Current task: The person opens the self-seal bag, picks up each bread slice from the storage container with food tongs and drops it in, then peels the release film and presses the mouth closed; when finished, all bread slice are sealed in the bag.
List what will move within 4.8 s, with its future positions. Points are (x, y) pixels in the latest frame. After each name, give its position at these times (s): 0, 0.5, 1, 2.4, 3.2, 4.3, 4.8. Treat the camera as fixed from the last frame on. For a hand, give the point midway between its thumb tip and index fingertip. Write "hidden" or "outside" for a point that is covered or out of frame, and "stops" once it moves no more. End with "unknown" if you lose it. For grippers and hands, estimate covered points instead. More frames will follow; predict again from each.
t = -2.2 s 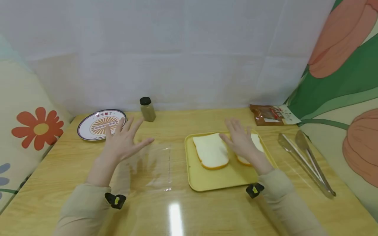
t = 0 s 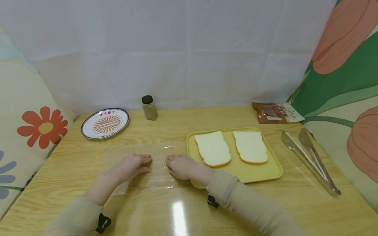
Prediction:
clear plastic self-seal bag: (142, 168) (141, 167) (142, 167) (141, 164) (142, 166) (141, 164) (142, 160)
left hand: (141, 164) (139, 167) (139, 164) (136, 154) (137, 156) (135, 153) (135, 149)
right hand: (156, 165) (157, 165) (156, 164) (148, 162) (135, 164) (137, 171) unknown

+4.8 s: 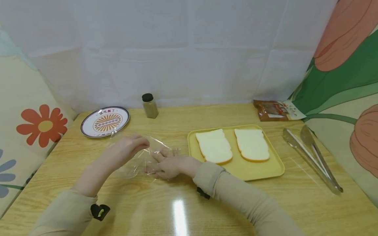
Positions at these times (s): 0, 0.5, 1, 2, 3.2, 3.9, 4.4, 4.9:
clear plastic self-seal bag: (142, 158) (143, 163) (142, 163) (144, 162) stops

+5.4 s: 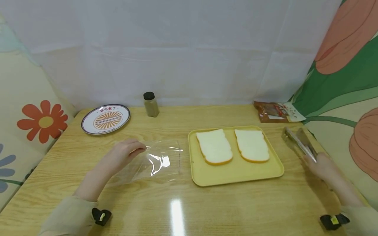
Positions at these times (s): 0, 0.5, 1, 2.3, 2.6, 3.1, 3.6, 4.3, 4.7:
metal food tongs: (310, 157) (303, 166) (305, 183) (281, 179) (275, 172) (269, 164) (270, 163) (257, 166) (241, 167)
white bread slice: (252, 146) (252, 146) (252, 146) (251, 141) (252, 141) (252, 141) (250, 138) (225, 144) (207, 151)
right hand: (294, 159) (286, 168) (287, 184) (268, 187) (261, 178) (256, 169) (256, 168) (246, 172) (233, 173)

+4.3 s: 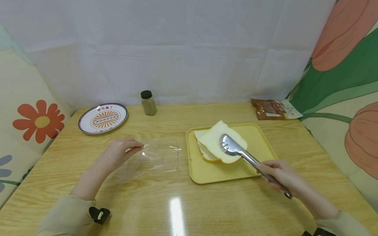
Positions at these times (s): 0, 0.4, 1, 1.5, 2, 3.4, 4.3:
metal food tongs: (254, 163) (239, 164) (226, 167) (222, 170) (215, 168) (205, 163) (201, 163)
white bread slice: (223, 142) (205, 149) (191, 155) (187, 162) (181, 165) (171, 162) (166, 161)
right hand: (244, 169) (231, 170) (218, 172) (214, 174) (207, 170) (198, 166) (194, 165)

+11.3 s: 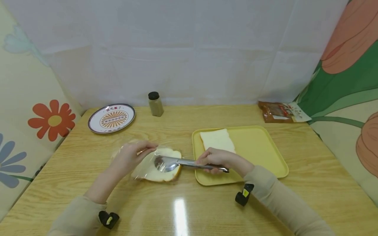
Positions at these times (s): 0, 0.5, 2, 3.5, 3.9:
metal food tongs: (191, 164) (188, 162) (185, 161) (196, 160) (205, 157)
right hand: (185, 166) (183, 164) (180, 164) (190, 161) (198, 160)

